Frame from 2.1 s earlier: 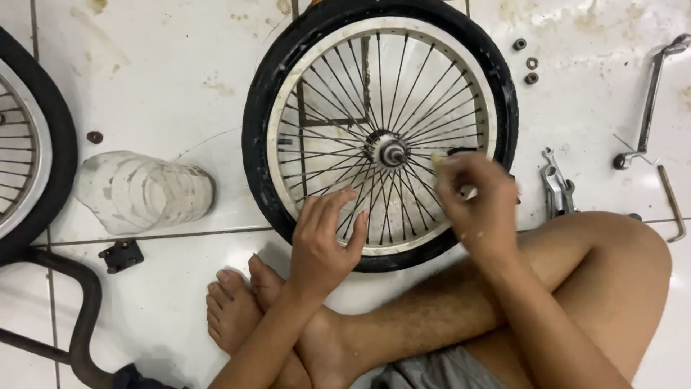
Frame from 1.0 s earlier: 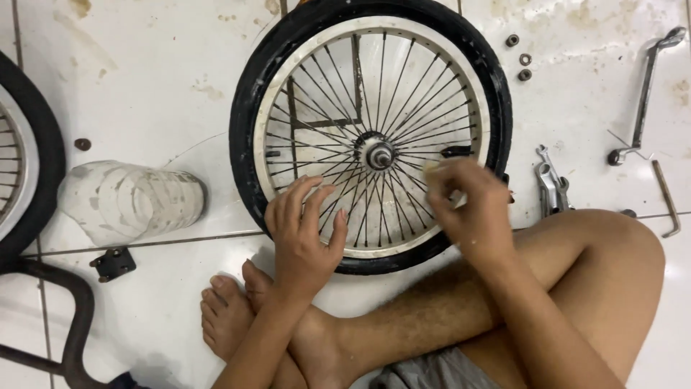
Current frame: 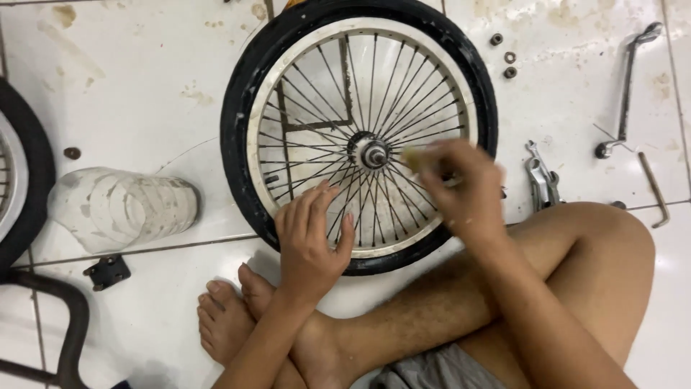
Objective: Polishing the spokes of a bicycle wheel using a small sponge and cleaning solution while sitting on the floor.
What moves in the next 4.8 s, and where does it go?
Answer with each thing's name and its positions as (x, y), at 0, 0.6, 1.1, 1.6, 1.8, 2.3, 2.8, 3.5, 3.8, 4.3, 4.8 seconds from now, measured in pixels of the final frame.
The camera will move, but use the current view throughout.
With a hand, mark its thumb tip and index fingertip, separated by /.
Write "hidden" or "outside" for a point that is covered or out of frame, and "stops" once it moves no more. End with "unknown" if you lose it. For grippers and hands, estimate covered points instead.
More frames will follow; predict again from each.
small yellow sponge: (410, 159) (382, 185) (406, 159) (411, 145) (379, 212) (372, 214) (426, 191) (413, 233) (453, 176) (419, 203) (422, 199)
left hand: (352, 213)/(341, 187) (349, 214)/(341, 188) (356, 214)/(348, 188) (353, 216)/(347, 190) (353, 216)/(345, 190) (352, 215)/(346, 189) (353, 214)/(348, 188) (350, 212)/(344, 189) (352, 212)/(347, 188) (344, 206)/(327, 170) (341, 205)/(326, 170)
right hand: (415, 167)/(419, 159) (388, 195)/(387, 199) (417, 170)/(420, 166) (414, 158)/(417, 154) (395, 224)/(389, 222) (385, 222)/(381, 223) (434, 204)/(438, 198) (430, 237)/(430, 232) (460, 190)/(462, 182) (416, 227)/(420, 196) (430, 201)/(436, 193)

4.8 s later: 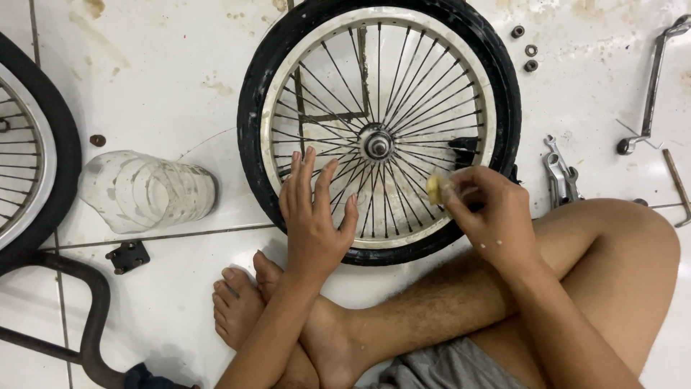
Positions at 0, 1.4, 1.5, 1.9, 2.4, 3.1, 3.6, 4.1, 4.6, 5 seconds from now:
small yellow sponge: (434, 188) (443, 169) (446, 161) (446, 166) (435, 162) (416, 182) (425, 174) (390, 189) (417, 153) (424, 161)
left hand: (352, 193)/(338, 158) (358, 202)/(347, 176) (363, 206)/(357, 182) (354, 196)/(337, 162) (367, 208)/(357, 174) (364, 209)/(357, 173) (365, 210)/(360, 177) (367, 209)/(362, 177) (369, 215)/(362, 178) (366, 208)/(369, 182)
right hand: (441, 191)/(448, 182) (454, 173)/(458, 180) (451, 169)/(457, 173) (452, 173)/(460, 174) (442, 171)/(448, 172) (416, 201)/(416, 206) (432, 186)/(428, 168) (401, 196)/(393, 196) (430, 156)/(422, 155) (435, 162)/(430, 159)

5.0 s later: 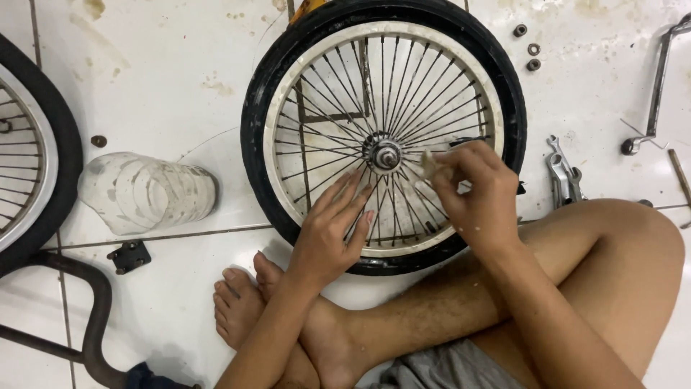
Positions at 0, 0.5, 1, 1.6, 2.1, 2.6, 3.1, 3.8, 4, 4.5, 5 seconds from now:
small bicycle wheel with black tire: (383, 137) (389, 136) (383, 135) (388, 136) (390, 136) (389, 132) (385, 125) stops
small yellow sponge: (430, 164) (418, 172) (380, 202) (405, 185) (424, 181) (437, 189) (431, 199) (477, 123) (433, 210) (445, 216) (440, 143)
left hand: (370, 212)/(373, 185) (385, 229)/(387, 199) (385, 222)/(382, 202) (364, 203)/(347, 168) (352, 191)/(331, 161) (350, 191)/(327, 149) (352, 196)/(332, 156) (355, 197)/(336, 158) (355, 199)/(336, 158) (361, 199)/(343, 160) (363, 198)/(343, 161)
right hand: (441, 166)/(436, 163) (427, 180)/(422, 172) (392, 213)/(385, 216) (408, 198)/(405, 191) (439, 183)/(433, 174) (446, 197)/(444, 191) (437, 208)/(434, 204) (480, 123)/(486, 123) (439, 215)/(434, 211) (445, 227)/(449, 226) (446, 148)/(451, 145)

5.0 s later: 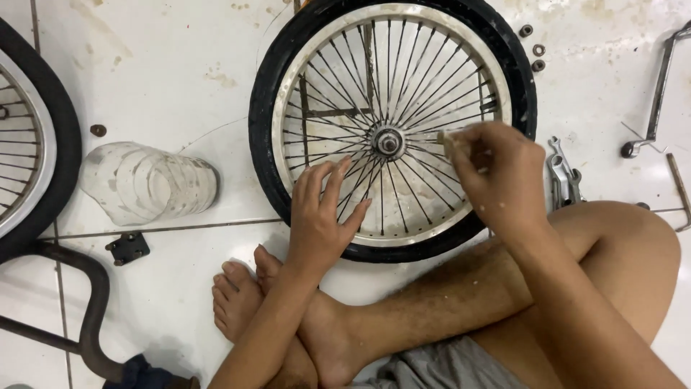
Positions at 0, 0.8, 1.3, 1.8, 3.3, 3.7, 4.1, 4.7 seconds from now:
small yellow sponge: (448, 143) (423, 150) (396, 184) (425, 163) (408, 185) (433, 185) (431, 204) (412, 209)
left hand: (370, 197)/(351, 159) (366, 196)/(361, 169) (345, 188)/(328, 165) (357, 190)/(347, 164) (370, 197)/(343, 167) (372, 199)/(344, 169) (372, 198)/(346, 168) (374, 201)/(348, 178)
right hand: (454, 148)/(459, 145) (435, 151)/(435, 142) (406, 187)/(405, 178) (433, 168)/(437, 160) (414, 202)/(409, 190) (437, 199)/(435, 196) (437, 217)/(437, 209) (422, 218)/(416, 214)

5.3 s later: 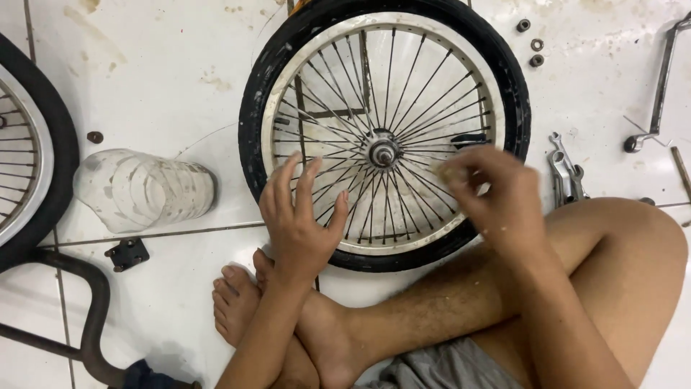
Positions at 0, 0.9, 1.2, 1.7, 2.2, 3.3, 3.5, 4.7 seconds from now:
small bicycle wheel with black tire: (383, 133) (383, 135) (378, 137) (376, 137) (379, 135) (358, 127) (341, 113) (300, 112)
small yellow sponge: (442, 172) (421, 202) (432, 172) (430, 164) (442, 146) (474, 142) (427, 161) (371, 202)
black cloth rag: (471, 143) (471, 143) (471, 143) (471, 143) (471, 143) (471, 143) (471, 143) (462, 156)
left hand: (343, 190)/(319, 160) (345, 188)/(328, 188) (348, 197)/(341, 207) (350, 200)/(345, 206) (350, 199)/(345, 205) (334, 192)/(307, 180) (314, 178)/(291, 157) (378, 223)/(371, 184)
right hand: (449, 178)/(447, 171) (432, 213)/(433, 209) (429, 188)/(431, 183) (428, 183)/(431, 174) (446, 160)/(447, 151) (478, 147)/(494, 146) (433, 164)/(440, 168) (463, 161)/(485, 142)

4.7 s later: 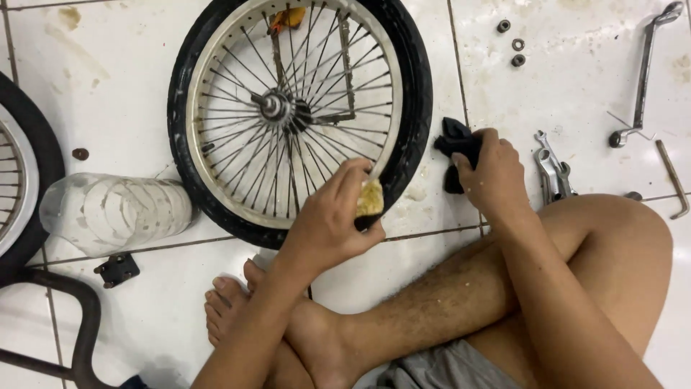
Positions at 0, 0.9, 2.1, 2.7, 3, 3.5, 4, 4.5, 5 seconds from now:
small bicycle wheel with black tire: (297, 111) (276, 103) (270, 89) (272, 76) (274, 79) (276, 87) (279, 83) (277, 91) (262, 96)
small yellow sponge: (369, 198) (337, 175) (330, 193) (322, 203) (322, 205) (322, 211) (326, 210) (336, 211) (346, 194)
black cloth rag: (458, 151) (392, 180) (403, 191) (336, 133) (390, 197) (348, 233) (461, 157) (418, 184) (406, 182)
left hand: (378, 219)/(369, 179) (354, 207)/(342, 159) (336, 200)/(328, 177) (321, 187)/(318, 190) (322, 188)/(319, 191) (327, 192)/(320, 196) (336, 197)/(320, 198) (340, 196)/(333, 196) (347, 191)/(339, 180)
right hand: (460, 158)/(480, 139) (408, 186)/(394, 174) (419, 191)/(399, 187) (379, 137)/(369, 127) (397, 191)/(379, 197) (352, 231)/(342, 237) (480, 171)/(466, 141) (421, 189)/(436, 173) (427, 165)/(431, 150)

